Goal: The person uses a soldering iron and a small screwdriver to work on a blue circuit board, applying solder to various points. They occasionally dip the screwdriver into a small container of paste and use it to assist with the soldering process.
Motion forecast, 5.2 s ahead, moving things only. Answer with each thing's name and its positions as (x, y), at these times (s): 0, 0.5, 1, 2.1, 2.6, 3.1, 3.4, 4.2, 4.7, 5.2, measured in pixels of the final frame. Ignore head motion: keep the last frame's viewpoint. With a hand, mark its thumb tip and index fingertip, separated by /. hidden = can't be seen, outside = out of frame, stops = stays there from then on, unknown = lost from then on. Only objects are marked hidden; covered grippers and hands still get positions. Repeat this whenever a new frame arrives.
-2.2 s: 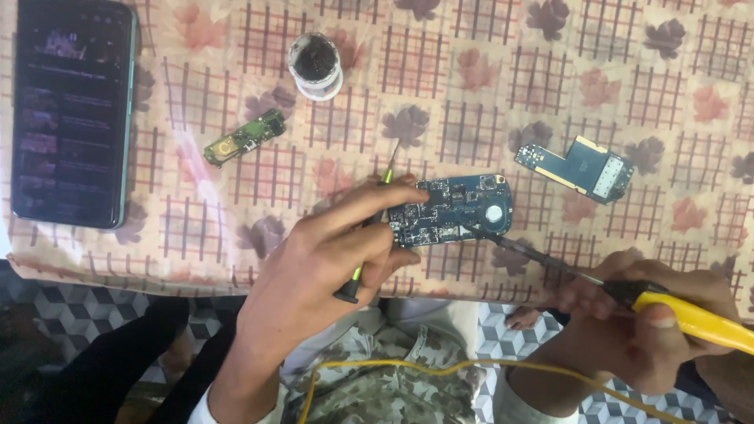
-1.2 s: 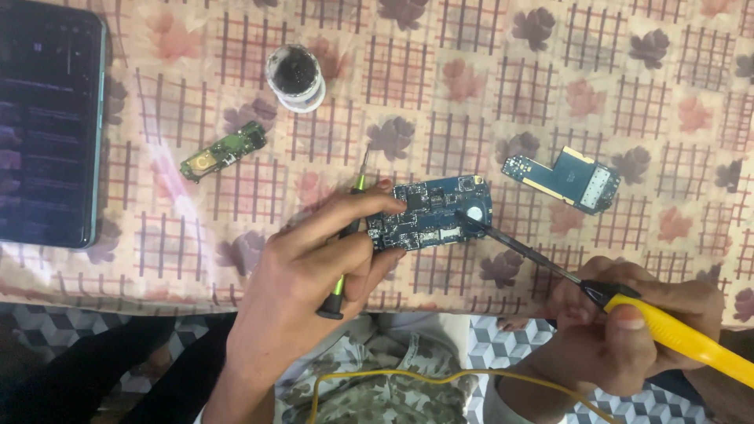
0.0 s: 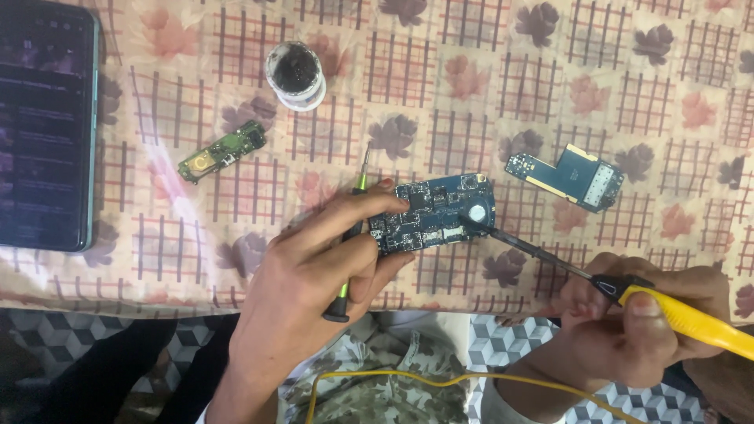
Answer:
yellow soldering iron: (636, 296) (635, 286) (572, 298) (669, 316) (664, 308) (655, 298) (654, 296) (648, 297) (635, 299) (625, 302)
green and black screwdriver: (352, 238) (351, 235) (338, 242) (350, 238) (349, 235) (349, 237) (349, 235) (394, 225) (391, 221) (384, 222)
left hand: (407, 268)/(342, 289) (408, 266)/(344, 286) (399, 268)/(330, 287) (405, 276)/(336, 290) (402, 269)/(337, 291) (402, 265)/(340, 288) (399, 264)/(338, 288) (435, 261)/(385, 278) (432, 257)/(381, 270) (433, 260)/(377, 279)
right hand: (653, 298)/(663, 286) (649, 292)/(650, 288) (564, 301)/(572, 275) (697, 310)/(655, 307) (689, 301)/(646, 301) (674, 293)/(647, 286) (672, 291)/(643, 282) (663, 298)/(638, 294) (653, 276)/(620, 281) (666, 335)/(603, 295)

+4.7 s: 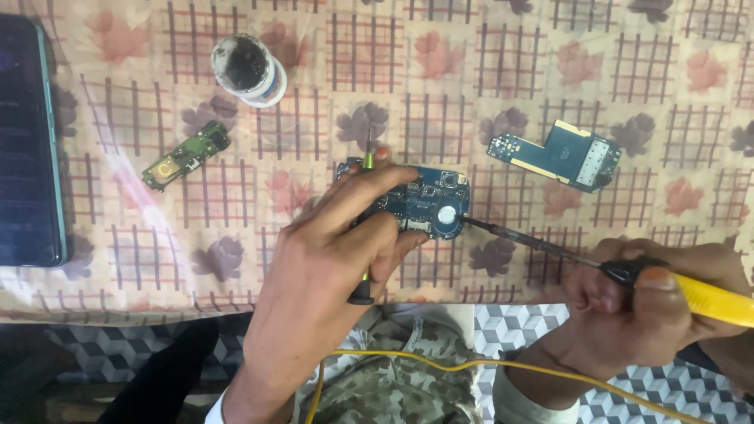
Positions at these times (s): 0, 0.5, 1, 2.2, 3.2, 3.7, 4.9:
yellow soldering iron: (648, 280) (640, 282) (658, 294) (665, 277) (610, 295) (594, 297) (621, 284)
green and black screwdriver: (365, 218) (359, 219) (358, 230) (354, 242) stops
blue circuit board with white disc: (404, 199) (403, 205) (401, 215) (403, 219) stops
left hand: (414, 253)/(356, 272) (415, 256)/(354, 280) (410, 268)/(350, 293) (422, 269)/(351, 299) (427, 274)/(347, 303) (418, 271)/(351, 299) (413, 272)/(349, 294)
right hand: (668, 256)/(632, 261) (685, 317)/(616, 275) (663, 274)/(652, 278) (675, 275)/(664, 271) (608, 289)/(603, 268) (594, 292)/(589, 267) (629, 275)/(621, 258)

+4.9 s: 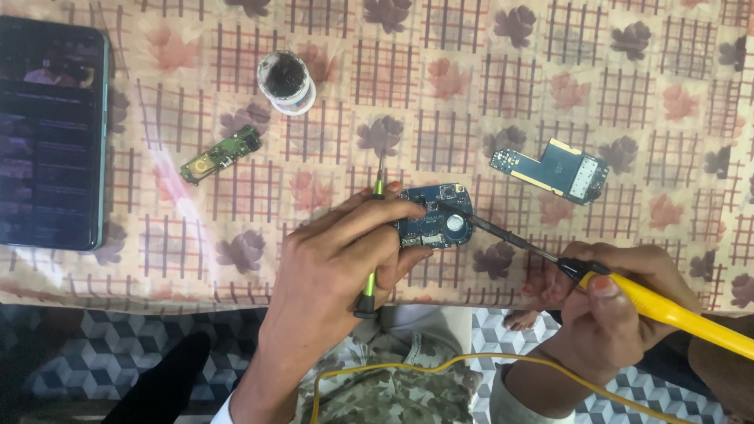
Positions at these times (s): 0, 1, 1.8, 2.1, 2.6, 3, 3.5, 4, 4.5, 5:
yellow soldering iron: (601, 281) (616, 250) (591, 273) (588, 271) (578, 285) (565, 286) (568, 277) (558, 280) stops
green and black screwdriver: (373, 238) (355, 257) (366, 219) (366, 225) (365, 219) (363, 221) (361, 232) (367, 234) (381, 265) (378, 258)
left hand: (422, 262)/(366, 277) (388, 252)/(385, 231) (380, 225)/(387, 199) (381, 226)/(391, 203) (379, 223)/(388, 198) (377, 225)/(390, 200) (383, 232)/(390, 210) (382, 235)/(393, 216) (400, 258)/(399, 247) (404, 250)/(404, 234)
right hand: (607, 272)/(601, 260) (636, 263)/(609, 250) (607, 273)/(585, 260) (604, 276)/(586, 265) (590, 280)/(569, 258) (574, 291)/(556, 268) (579, 270)/(566, 254) (559, 279)/(525, 262) (563, 275)/(546, 261) (562, 278)/(547, 259)

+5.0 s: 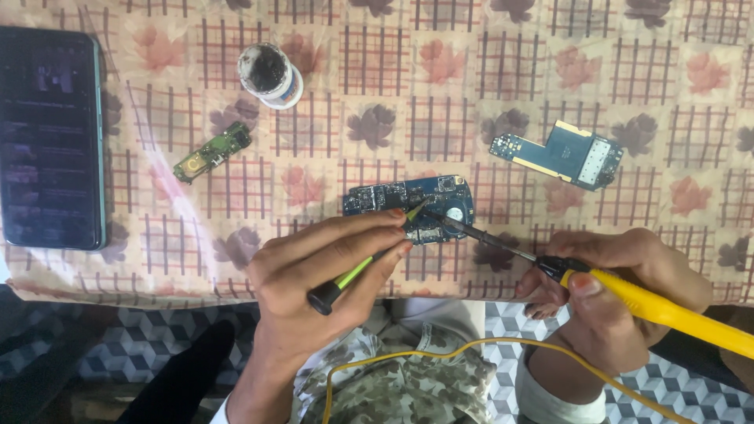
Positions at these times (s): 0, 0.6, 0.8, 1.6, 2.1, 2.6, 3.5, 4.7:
yellow soldering iron: (581, 278) (581, 276) (579, 277) (577, 280) (579, 279) (577, 279) (653, 295) (625, 317)
green and black screwdriver: (371, 256) (390, 260) (381, 267) (385, 267) (382, 265) (426, 279) (384, 255) (381, 264)
left hand: (401, 247)/(398, 230) (405, 264)/(407, 255) (401, 263)/(402, 247) (406, 257)/(400, 247) (403, 257)/(400, 245) (441, 275)/(436, 261) (394, 261)/(407, 252) (396, 251)/(407, 243)
right hand: (587, 275)/(571, 253) (573, 272)/(542, 248) (588, 272)/(572, 253) (585, 265)/(579, 255) (590, 269)/(584, 259) (587, 272)/(583, 262) (654, 291)/(669, 291) (625, 296)/(623, 296)

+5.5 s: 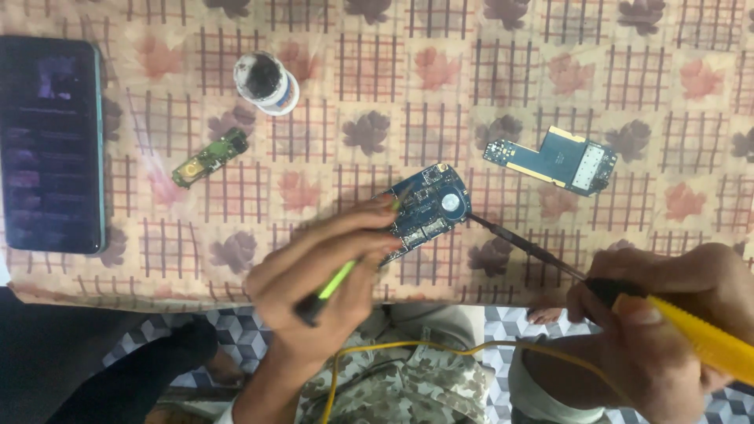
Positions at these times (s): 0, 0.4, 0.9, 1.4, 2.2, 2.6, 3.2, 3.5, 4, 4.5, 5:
yellow soldering iron: (630, 302) (650, 304) (632, 275) (612, 272) (615, 268) (611, 253) outside outside outside outside (602, 213)
green and black screwdriver: (353, 257) (261, 260) (312, 237) (331, 210) (333, 212) (366, 188) hidden hidden hidden (199, 384) (344, 244)
blue circuit board with white disc: (410, 213) (402, 226) (401, 234) (414, 247) (416, 240) (433, 234) (450, 226) (450, 226) (450, 226) (450, 226) (399, 169)
left hand: (383, 241)/(385, 236) (358, 266)/(285, 240) (373, 271)/(324, 217) (373, 272)/(324, 211) (377, 258)/(324, 204) (385, 240)/(343, 202) (323, 249)/(294, 212) (259, 213)/(234, 175) (290, 129)/(282, 77) (257, 247)/(261, 188) (339, 217)/(323, 171)
right hand: (634, 301)/(625, 288) (677, 307)/(628, 291) (626, 294)/(627, 267) (595, 288)/(598, 251) (591, 275)/(590, 234) (543, 265)/(571, 224) (705, 369)/outside outside unknown

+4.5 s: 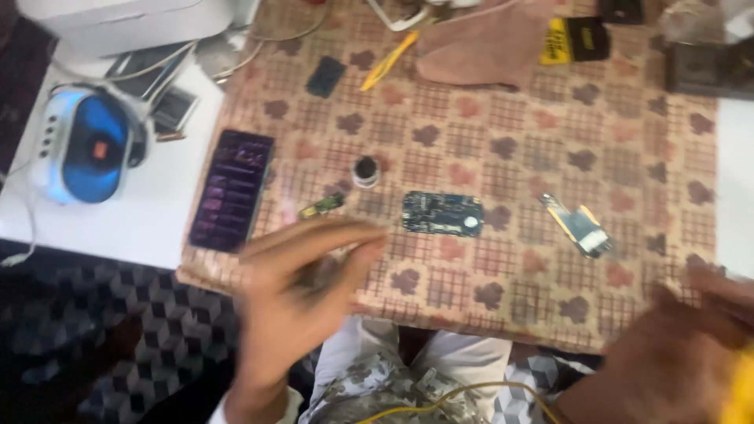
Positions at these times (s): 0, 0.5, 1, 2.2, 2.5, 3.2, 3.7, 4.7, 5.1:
yellow soldering iron: (742, 377) (535, 258) (533, 251) (564, 280) (537, 271) (554, 284) (557, 307) (522, 283) (525, 279)
green and black screwdriver: (316, 277) (381, 253) (390, 253) (396, 209) (393, 233) (377, 220) (381, 224) (393, 234) (392, 236)
blue circuit board with white disc: (442, 214) (417, 212) (416, 209) (434, 220) (430, 221) (417, 213) (417, 220) (429, 230) (428, 229)
left hand: (357, 214)/(367, 187) (381, 236)/(376, 211) (370, 250)/(386, 211) (423, 227)/(409, 192) (410, 238)/(402, 217) (402, 234)/(395, 200) (401, 239)/(397, 204) (410, 255)/(401, 224) (406, 252)/(401, 226)
right hand: (630, 293)/(666, 276) (508, 252)/(511, 247) (508, 241)/(515, 242) (545, 266)/(554, 255) (514, 272)/(523, 250) (541, 285)/(552, 277) (547, 289)/(553, 298) (510, 285)/(520, 273) (517, 285)/(520, 265)

